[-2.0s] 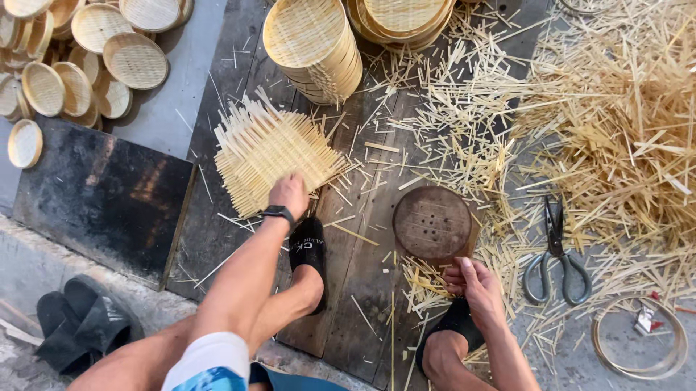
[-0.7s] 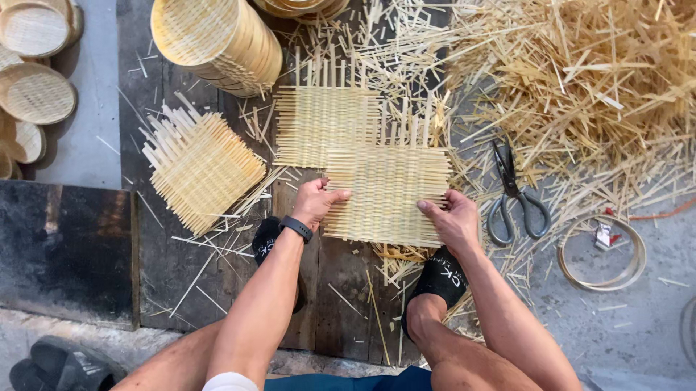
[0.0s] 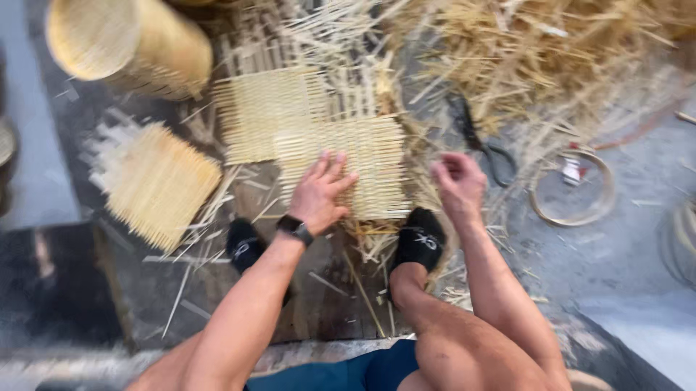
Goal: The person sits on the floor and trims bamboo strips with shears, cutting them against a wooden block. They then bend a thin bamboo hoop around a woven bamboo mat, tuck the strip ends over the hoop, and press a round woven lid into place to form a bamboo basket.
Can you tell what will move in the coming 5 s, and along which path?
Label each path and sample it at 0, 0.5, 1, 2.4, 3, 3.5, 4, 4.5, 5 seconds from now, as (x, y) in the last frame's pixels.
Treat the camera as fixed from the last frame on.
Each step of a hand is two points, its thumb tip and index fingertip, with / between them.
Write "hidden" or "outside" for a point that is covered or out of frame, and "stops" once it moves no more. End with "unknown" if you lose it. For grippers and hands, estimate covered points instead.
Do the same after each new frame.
woven bamboo mat: (343, 168) (343, 170) (345, 183) stops
thin bamboo hoop: (572, 187) (572, 195) (612, 201) (348, 217) (351, 234) (350, 217) (352, 213) (348, 180) (350, 171)
left hand: (347, 214)/(357, 174) (347, 208)/(343, 159) (429, 200)/(426, 175) (286, 145)/(318, 152) (322, 149)/(328, 173) (298, 142)/(321, 166) (307, 147)/(312, 172) (307, 153)/(307, 153) (320, 167)/(314, 160)
right hand: (432, 164)/(442, 155) (532, 215)/(536, 215) (532, 219)/(539, 224) (443, 126)/(411, 149) (413, 141)/(397, 179) (423, 131)/(400, 163) (415, 142)/(412, 172) (399, 153)/(402, 147) (393, 150)/(398, 142)

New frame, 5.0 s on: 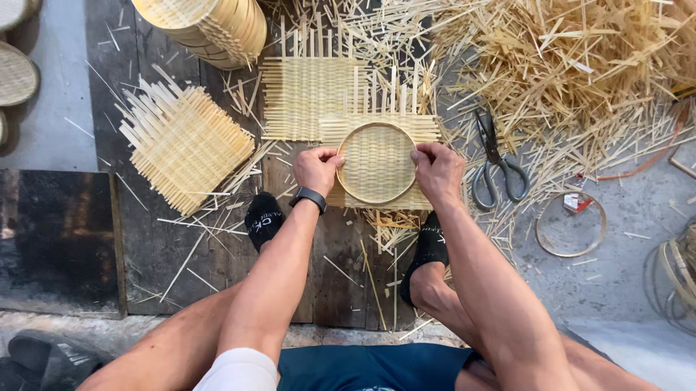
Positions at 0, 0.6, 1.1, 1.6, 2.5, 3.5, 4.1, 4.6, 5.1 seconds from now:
woven bamboo mat: (378, 161) (378, 161) (378, 161) (397, 146) (381, 162) (404, 192) (420, 155) (414, 157) (414, 161)
round wooden mold block: hidden hidden hidden hidden hidden (386, 184) (398, 162) (401, 167) (401, 171)
black metal shears: (494, 160) (494, 160) (494, 160) (494, 160) (494, 160) (480, 163) (475, 214) (445, 205) (462, 186)
thin bamboo hoop: (377, 163) (374, 162) (358, 161) (366, 155) (372, 175) (384, 186) (398, 161) (399, 164) (400, 169)
left hand: (341, 158)/(337, 151) (340, 159)/(334, 156) (323, 156)/(315, 153) (344, 135)/(343, 126) (362, 134)/(359, 134) (369, 204)/(377, 187) (411, 186)/(410, 142) (422, 188)/(383, 147) (414, 197)/(391, 146)
right hand: (415, 153)/(420, 147) (411, 150)/(416, 146) (396, 147)/(399, 142) (341, 213)/(352, 160) (380, 130)/(386, 142) (473, 191)/(496, 173) (461, 225)/(477, 231) (448, 212)/(464, 216) (472, 191)/(483, 189)

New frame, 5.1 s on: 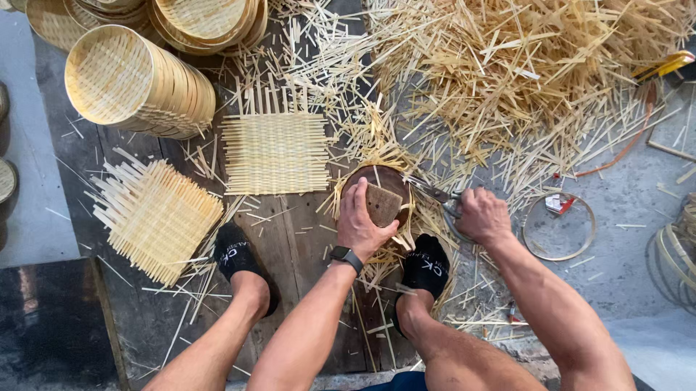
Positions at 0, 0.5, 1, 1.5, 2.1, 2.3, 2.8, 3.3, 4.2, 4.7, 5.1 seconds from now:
woven bamboo mat: (375, 202) (373, 204) (373, 207) (371, 209) (370, 215) (371, 217) (368, 211) (367, 210) hidden hidden hidden
round wooden mold block: (377, 201) (377, 203) (377, 206) (376, 207) (377, 214) (379, 215) (372, 210) (369, 208) (370, 213) (368, 219) (373, 219)
black metal shears: (446, 200) (439, 193) (428, 196) (425, 190) (432, 195) (423, 194) (418, 196) (420, 195) (429, 195) (481, 172) (481, 172)
thin bamboo hoop: (375, 199) (374, 201) (375, 204) (373, 205) (374, 213) (375, 215) (370, 209) (368, 209) (368, 212) (368, 216) (375, 216)
left hand: (396, 224)/(362, 178) (379, 231)/(373, 177) (374, 236)/(383, 182) (380, 225)/(370, 180) (364, 232)/(379, 191) (364, 231)/(387, 192) (385, 224)/(361, 182) (386, 228)/(347, 187) (369, 241)/(376, 193) (353, 180)/(346, 183) (365, 181)/(359, 178)
right hand: (456, 204)/(468, 200) (440, 199)/(463, 186) (439, 207)/(457, 192) (444, 193)/(453, 182) (443, 197)/(458, 185) (434, 200)/(449, 186) (431, 208)/(450, 189) (433, 203)/(451, 185) (449, 199)/(457, 196) (430, 208)/(440, 206) (400, 204)/(402, 205)

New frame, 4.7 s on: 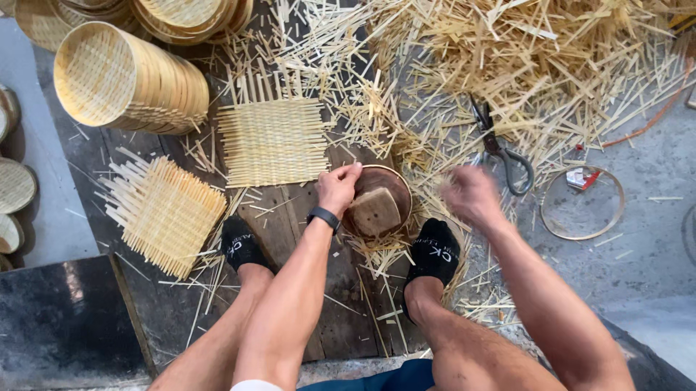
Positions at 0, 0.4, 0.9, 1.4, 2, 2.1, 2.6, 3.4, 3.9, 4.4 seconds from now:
woven bamboo mat: hidden hidden hidden hidden (388, 196) (385, 191) (357, 196) (87, 64) (95, 67) (94, 74)
round wooden mold block: (376, 204) (382, 204) (383, 201) (382, 193) (402, 213) (402, 211) (430, 214) (437, 223) (435, 223) (407, 208)
thin bamboo hoop: (376, 201) (384, 200) (381, 200) (380, 194) (388, 196) (385, 191) (357, 196) (87, 64) (95, 67) (94, 74)
left hand: (358, 165)/(353, 167) (371, 164)/(365, 162) (349, 196)/(346, 191) (363, 214)/(368, 212) (382, 205)/(377, 186) (370, 197)/(371, 182) (329, 215)/(318, 202) (141, 99)/(149, 93) (152, 101)/(156, 99) (278, 144)/(251, 114)
right hand: (441, 189)/(453, 186) (409, 187)/(412, 188) (412, 206)/(411, 208) (409, 213)/(407, 215) (382, 229)/(407, 191) (389, 230)/(405, 193) (459, 225)/(440, 196) (465, 228)/(445, 208) (461, 227)/(443, 206) (434, 217)/(417, 190)

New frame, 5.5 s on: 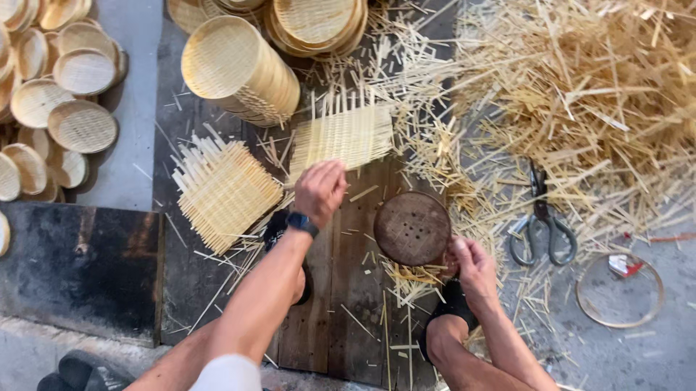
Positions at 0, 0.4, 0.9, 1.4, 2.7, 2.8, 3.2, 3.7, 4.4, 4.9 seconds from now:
woven bamboo mat: (341, 141) (414, 229) (399, 229) (414, 236) stops
thin bamboo hoop: (619, 289) (619, 289) (619, 289) (605, 256) (429, 262) (424, 232) (414, 243) (360, 232) hidden hidden
left hand: (341, 178)/(344, 182) (405, 272)/(404, 246) (358, 226)/(355, 213) (352, 205)/(346, 189) (374, 171)/(435, 198) (337, 172)/(417, 176) (389, 226)/(372, 169) (295, 163)/(318, 160) (296, 158)/(320, 135) (310, 156)/(306, 145)
right hand: (460, 242)/(449, 244) (446, 237)/(448, 226) (454, 232)/(459, 226) (574, 274)/(579, 272) (449, 203)/(454, 179) (481, 182)/(469, 173) (459, 199)/(448, 175) (399, 209)/(389, 195) (493, 212)/(517, 178) outside

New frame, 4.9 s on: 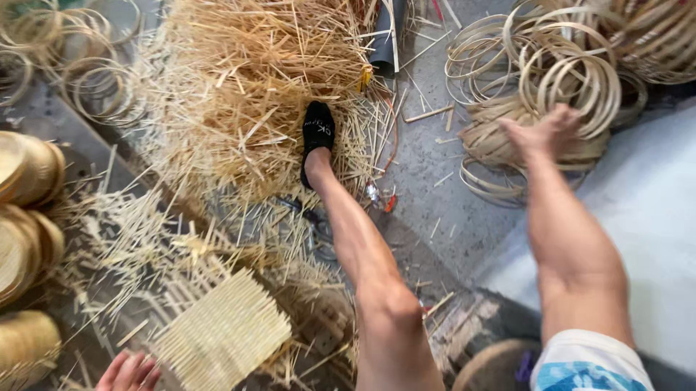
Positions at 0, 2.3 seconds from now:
bundle of bamboo hoops: (538, 130) (516, 169)
left hand: (129, 341)/(123, 333) (159, 367)/(151, 366)
right hand: (498, 120)/(555, 105) (466, 221)/(472, 215)

